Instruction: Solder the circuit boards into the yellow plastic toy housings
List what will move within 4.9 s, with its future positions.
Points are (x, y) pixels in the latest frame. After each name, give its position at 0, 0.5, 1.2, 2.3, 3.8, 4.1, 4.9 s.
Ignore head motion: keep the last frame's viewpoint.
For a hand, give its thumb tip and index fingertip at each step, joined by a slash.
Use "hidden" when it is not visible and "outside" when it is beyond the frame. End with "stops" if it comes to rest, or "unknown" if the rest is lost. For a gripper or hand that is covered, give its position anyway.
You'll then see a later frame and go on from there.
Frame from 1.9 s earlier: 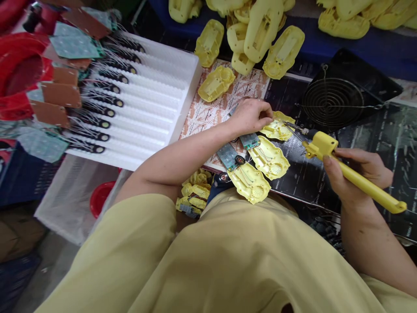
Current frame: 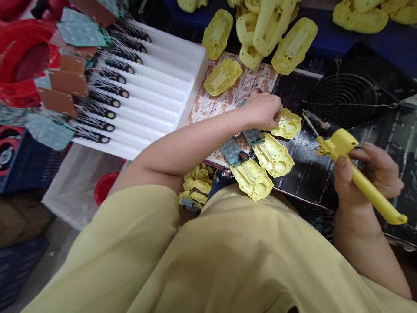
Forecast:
yellow soldering gun: (345, 152) (367, 156) (361, 160) (378, 177) (332, 170) (331, 172) (311, 180)
yellow toy housing: hidden hidden hidden hidden (298, 162) (298, 163) (277, 176)
yellow toy housing: hidden hidden hidden hidden (222, 137) (222, 137) (252, 129)
yellow toy housing: hidden hidden hidden hidden (251, 87) (259, 85) (256, 99)
circuit board with wired speaker: (242, 103) (248, 110) hidden hidden hidden hidden hidden
left hand: (272, 124)/(277, 122) (286, 144)/(295, 125) (204, 195)/(212, 187) (244, 144)/(267, 129) (227, 82)/(234, 74) (262, 101)/(256, 82) (250, 121)/(258, 105)
right hand: (331, 159)/(361, 145) (357, 164)/(385, 154) (348, 172)/(377, 159) (341, 182)/(390, 176) (306, 176)/(306, 172) (306, 175)/(307, 171) (294, 188)/(285, 186)

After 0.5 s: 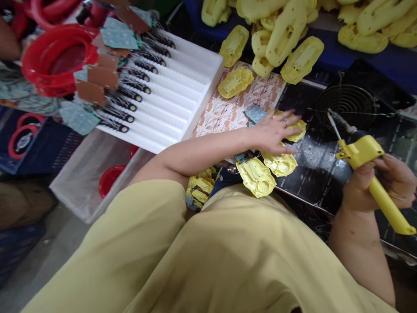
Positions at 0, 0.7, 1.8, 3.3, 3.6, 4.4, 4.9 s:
yellow soldering gun: (365, 159) (360, 163) (375, 177) (332, 173) (331, 174) (312, 182) (315, 171)
yellow toy housing: hidden hidden hidden (300, 164) (300, 164) (279, 176) (274, 172)
yellow toy housing: hidden hidden hidden (252, 153) (252, 153) (252, 153) (260, 149)
yellow toy housing: hidden hidden hidden (234, 129) (234, 129) (259, 128) (259, 108)
yellow toy housing: hidden hidden hidden (260, 93) (267, 91) (264, 104) (252, 87)
left hand: (289, 147)/(298, 130) (208, 188)/(216, 183) (250, 143)/(273, 130) (238, 87)/(245, 80) (269, 106)/(264, 89) (257, 124)/(265, 110) (260, 144)/(270, 132)
right hand: (355, 166)/(382, 158) (348, 174)/(375, 163) (340, 183)/(386, 177) (307, 179)/(307, 174) (308, 178)/(308, 172) (295, 190)/(287, 186) (289, 184)/(288, 174)

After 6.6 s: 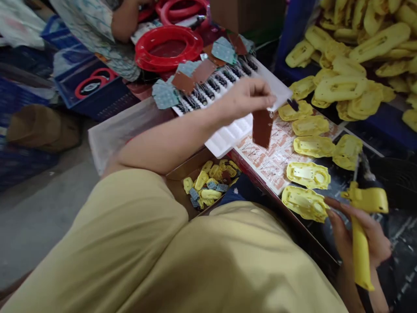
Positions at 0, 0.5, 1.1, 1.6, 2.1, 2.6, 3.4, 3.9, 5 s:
yellow soldering gun: (364, 207) outside (391, 221) (340, 205) (347, 230) (357, 261) (362, 262) (363, 269) hidden
circuit board with wired speaker: (262, 127) (347, 192) (345, 201) (311, 186) (291, 177) (277, 171) hidden hidden (280, 180)
left hand: (285, 103)/(265, 107) (334, 176)/(308, 175) (355, 169)/(330, 168) (299, 188)/(298, 193) (301, 190)/(297, 195) (299, 193)/(297, 197) (298, 192)/(296, 196) (299, 196)/(297, 198) (303, 199)/(297, 201)
right hand: (323, 208)/(335, 204) (338, 200)/(351, 206) (328, 210)/(338, 207) (306, 211)/(316, 202) unknown

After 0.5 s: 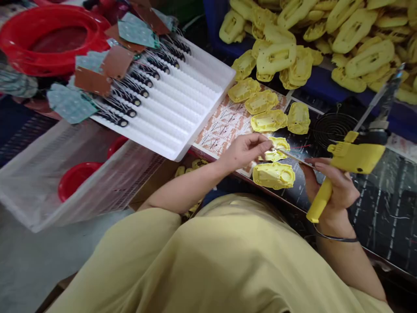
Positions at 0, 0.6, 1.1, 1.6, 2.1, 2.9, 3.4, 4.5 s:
yellow soldering gun: (352, 161) (334, 168) (301, 169) (311, 188) (322, 209) (326, 208) (327, 214) hidden
circuit board with wired speaker: (291, 156) (293, 165) (268, 161) (252, 158) (241, 156) hidden hidden (245, 164)
left hand: (282, 145)/(267, 151) (299, 133)/(282, 138) (267, 165)/(268, 170) (269, 167)/(268, 172) (268, 169)/(268, 174) (267, 169)/(268, 173) (269, 172)/(268, 175) (272, 174)/(270, 177)
right hand: (296, 165)/(305, 167) (292, 176)/(296, 172) (277, 184)/(283, 173) unknown

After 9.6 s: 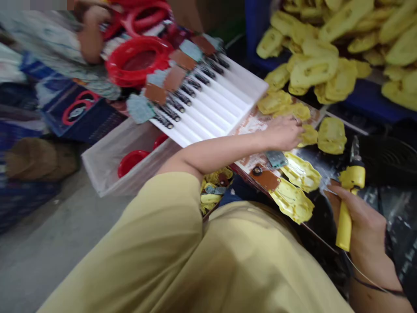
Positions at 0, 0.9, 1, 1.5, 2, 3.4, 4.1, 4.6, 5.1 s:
yellow soldering gun: (351, 185) (338, 175) (339, 172) (342, 157) (321, 133) (347, 177) (356, 177) (349, 181) (337, 180)
yellow toy housing: (304, 136) (295, 145) (295, 145) (295, 145) (295, 146) (307, 150) stops
circuit board with wired speaker: hidden hidden hidden (227, 61) (265, 139) (271, 124) stops
left hand: (296, 141)/(300, 139) (232, 32)/(224, 38) (228, 27)/(222, 35) (227, 12)/(236, 20) (291, 141)/(292, 142) (294, 142)/(298, 144) (294, 143)/(298, 144) (297, 141)/(300, 140) (291, 146)/(295, 148)
right hand: (324, 190)/(323, 185) (315, 179)/(321, 168) unknown

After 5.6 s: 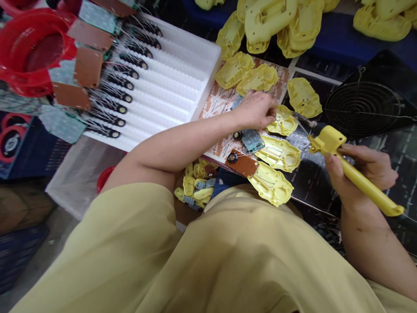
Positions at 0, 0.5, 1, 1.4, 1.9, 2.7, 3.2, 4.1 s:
yellow soldering gun: (332, 145) (338, 165) (274, 169) (283, 152) (307, 101) (313, 131) (329, 151) (333, 165)
yellow toy housing: (235, 70) (235, 70) (235, 70) (235, 70) (234, 84) (240, 102) (259, 112) (259, 111)
yellow toy housing: (271, 183) (271, 183) (241, 191) hidden hidden hidden hidden hidden
yellow toy housing: (278, 152) (278, 152) (244, 163) hidden hidden hidden hidden hidden
yellow toy housing: (281, 121) (281, 122) (230, 150) hidden hidden hidden hidden hidden
yellow toy housing: (257, 79) (257, 79) (257, 79) (257, 79) (266, 93) (266, 118) (276, 136) (277, 135)
yellow toy housing: (304, 97) (304, 97) (304, 97) (304, 97) (294, 102) (295, 137) (299, 161) (308, 172)
circuit board with wired speaker: (252, 140) (252, 140) (214, 163) hidden hidden hidden hidden hidden
left hand: (267, 119)/(270, 121) (272, 130)/(282, 110) (228, 153)/(233, 132) (216, 139)/(219, 133) (261, 111)/(262, 94) (226, 191)/(224, 195) (270, 137)/(275, 120) (263, 131)/(275, 120)
right hand: (321, 155)/(336, 146) (303, 185)/(306, 178) (254, 191)/(253, 183) (257, 175)/(258, 167) (287, 124)/(288, 116) (287, 156)/(293, 143) (295, 171)/(301, 160) (309, 181)/(302, 179)

